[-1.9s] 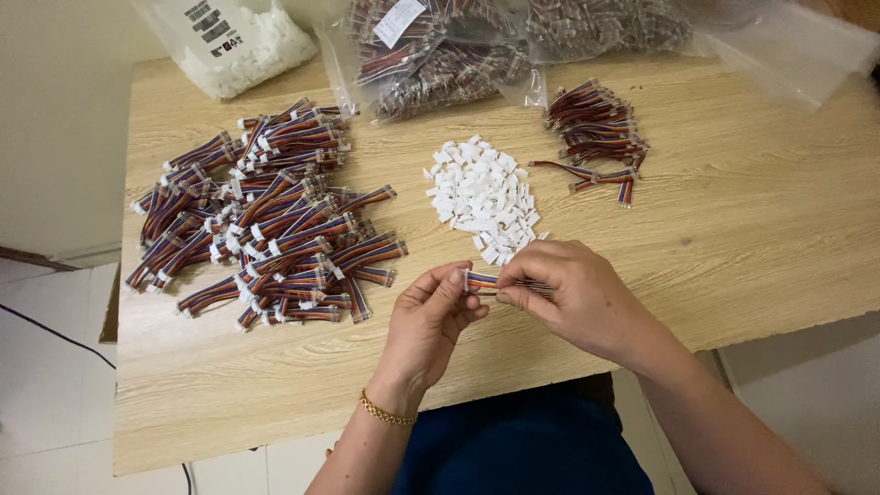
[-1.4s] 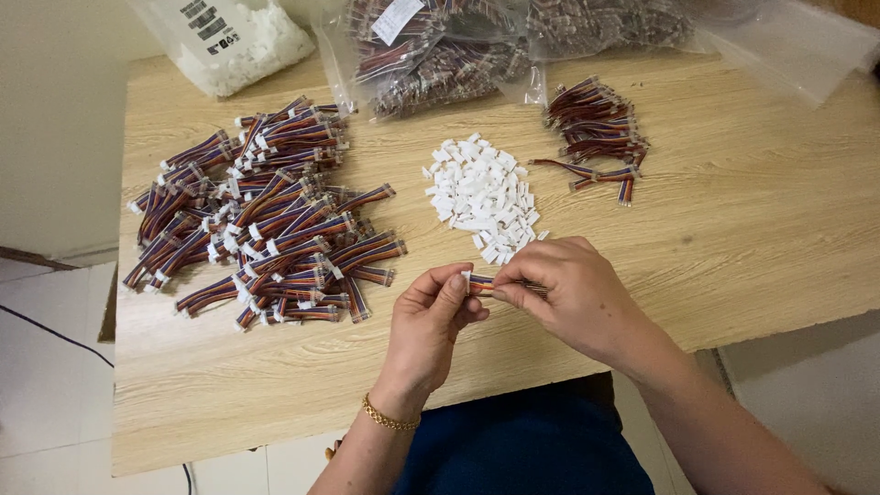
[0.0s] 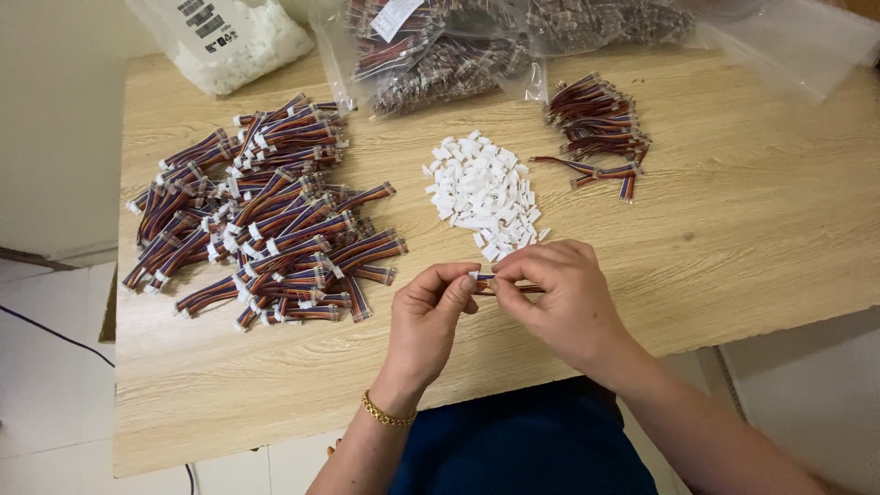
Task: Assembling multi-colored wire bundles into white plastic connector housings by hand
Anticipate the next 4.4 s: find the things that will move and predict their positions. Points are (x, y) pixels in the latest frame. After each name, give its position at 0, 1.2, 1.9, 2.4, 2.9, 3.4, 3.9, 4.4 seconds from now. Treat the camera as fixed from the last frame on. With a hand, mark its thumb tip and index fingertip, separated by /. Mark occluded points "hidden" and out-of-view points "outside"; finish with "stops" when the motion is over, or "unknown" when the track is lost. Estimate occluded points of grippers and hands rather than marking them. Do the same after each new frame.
multi-colored wire bundle with white connector: (506, 285) (504, 251) (508, 254) (506, 257) (501, 262) (506, 270) stops
left hand: (468, 277)/(475, 266) (431, 255)/(455, 252) (461, 269)/(465, 269) (464, 271)/(467, 275) (472, 276)/(476, 281) (460, 269)/(462, 257) (473, 277)/(480, 259) (469, 278)/(479, 261)
right hand: (493, 283)/(494, 290) (532, 251)/(526, 239) (535, 252)/(532, 239) (530, 249)/(523, 238) (497, 277)/(497, 273) (498, 283)/(503, 284) (502, 286)/(513, 293) (505, 286)/(514, 295)

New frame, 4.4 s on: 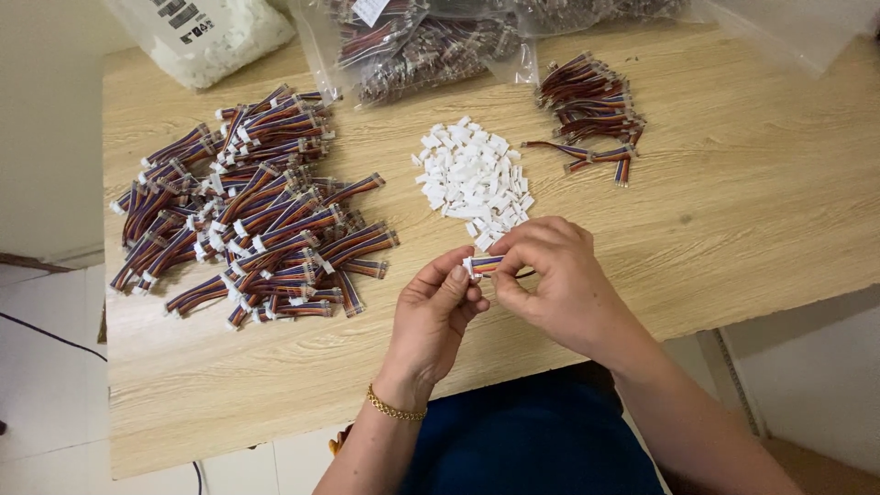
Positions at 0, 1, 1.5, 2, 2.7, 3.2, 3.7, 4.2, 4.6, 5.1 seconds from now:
multi-colored wire bundle with white connector: (496, 267) (496, 266) (498, 264) (495, 262) (480, 261) (243, 202) (243, 207) hidden hidden hidden
multi-colored wire bundle: (554, 147) (554, 147) (554, 147) (554, 147) (554, 147) (554, 147) (558, 146) (502, 238) (508, 257) (505, 248)
left hand: (460, 269)/(470, 252) (465, 272)/(469, 255) (467, 267)/(469, 250) (467, 265)/(468, 249) (459, 266)/(458, 250) (209, 222)/(199, 215) (215, 229)/(198, 220) (477, 216)/(492, 200) (504, 262)/(510, 266) (501, 255)/(511, 256)
right hand: (496, 277)/(506, 286) (493, 272)/(503, 281) (498, 267)/(509, 280) (491, 267)/(500, 276) (481, 270)/(484, 273) (600, 161)/(598, 151) (576, 159)/(578, 149) (528, 229)/(511, 222) (534, 236)/(514, 232) (519, 242)/(519, 218)

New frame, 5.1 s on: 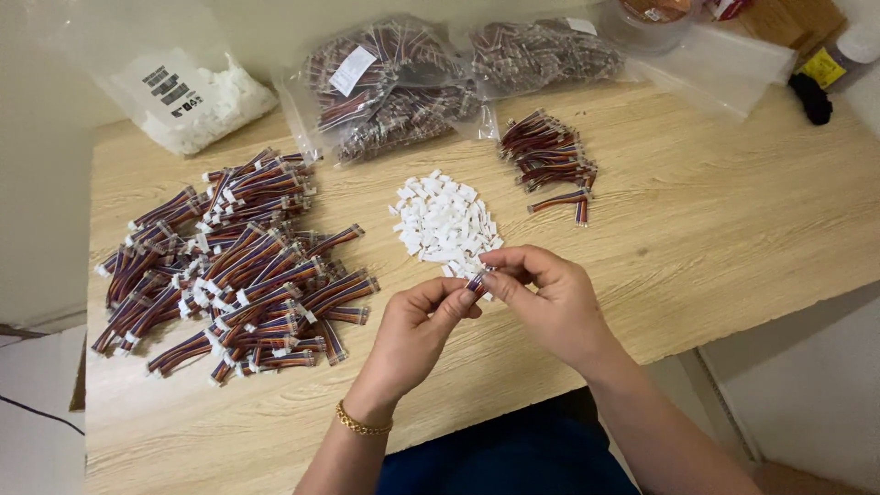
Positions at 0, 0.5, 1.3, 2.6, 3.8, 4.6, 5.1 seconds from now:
multi-colored wire bundle: (473, 286) (477, 289) (497, 289) (478, 330) (478, 302) (465, 306) (468, 308)
white plastic connector housing: hidden hidden hidden hidden (428, 287) (452, 314) (446, 305)
left hand: (472, 293)/(482, 292) (474, 305)/(478, 304) (474, 305)/(480, 311) (474, 329)/(476, 331) (420, 285)/(433, 276) (448, 322)/(458, 299) (441, 306)/(448, 286)
right hand: (487, 280)/(486, 258) (487, 286)/(485, 269) (522, 269)/(523, 237) (481, 326)/(489, 334) (474, 305)/(473, 310) (466, 305)/(465, 313) (469, 313)/(474, 323)

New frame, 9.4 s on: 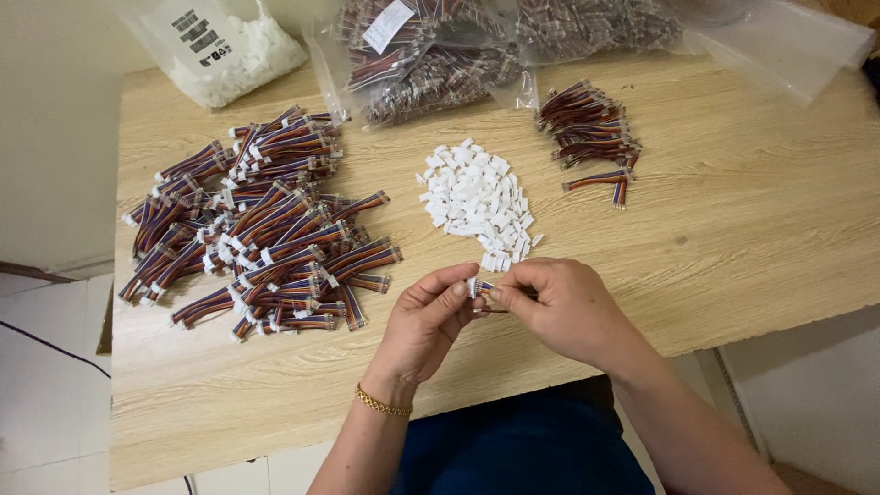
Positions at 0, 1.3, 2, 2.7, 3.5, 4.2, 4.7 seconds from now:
right hand: (493, 292)/(502, 305) (497, 292)/(507, 303) (497, 295)/(499, 302) (498, 290)/(502, 297) (496, 290)/(494, 291) (496, 291)/(495, 295) (496, 279)/(494, 285)

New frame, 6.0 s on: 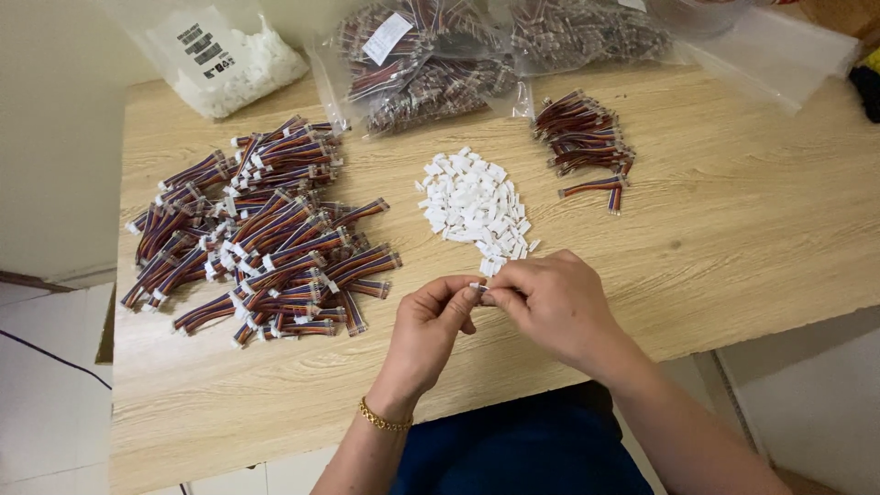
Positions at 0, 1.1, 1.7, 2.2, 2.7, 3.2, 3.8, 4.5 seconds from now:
multi-colored wire bundle: (490, 293) (488, 299) (497, 267) (494, 274) (485, 266) (492, 270) (494, 278) (487, 285)
white plastic connector housing: (474, 286) (475, 292) (466, 258) (461, 260) (458, 257) (468, 262) (471, 270) (464, 282)
left hand: (475, 288)/(484, 281) (475, 296)/(484, 286) (462, 278)/(473, 271) (466, 273)/(473, 277) (468, 272)/(471, 274) (478, 278)/(481, 275) (445, 260)/(460, 257) (459, 280)/(468, 273)
right hand: (490, 291)/(496, 295) (486, 298)/(496, 300) (516, 276)/(516, 288) (502, 282)/(506, 291) (492, 279)/(487, 264) (487, 283)/(486, 283) (493, 290)/(494, 297) (489, 298)/(494, 307)

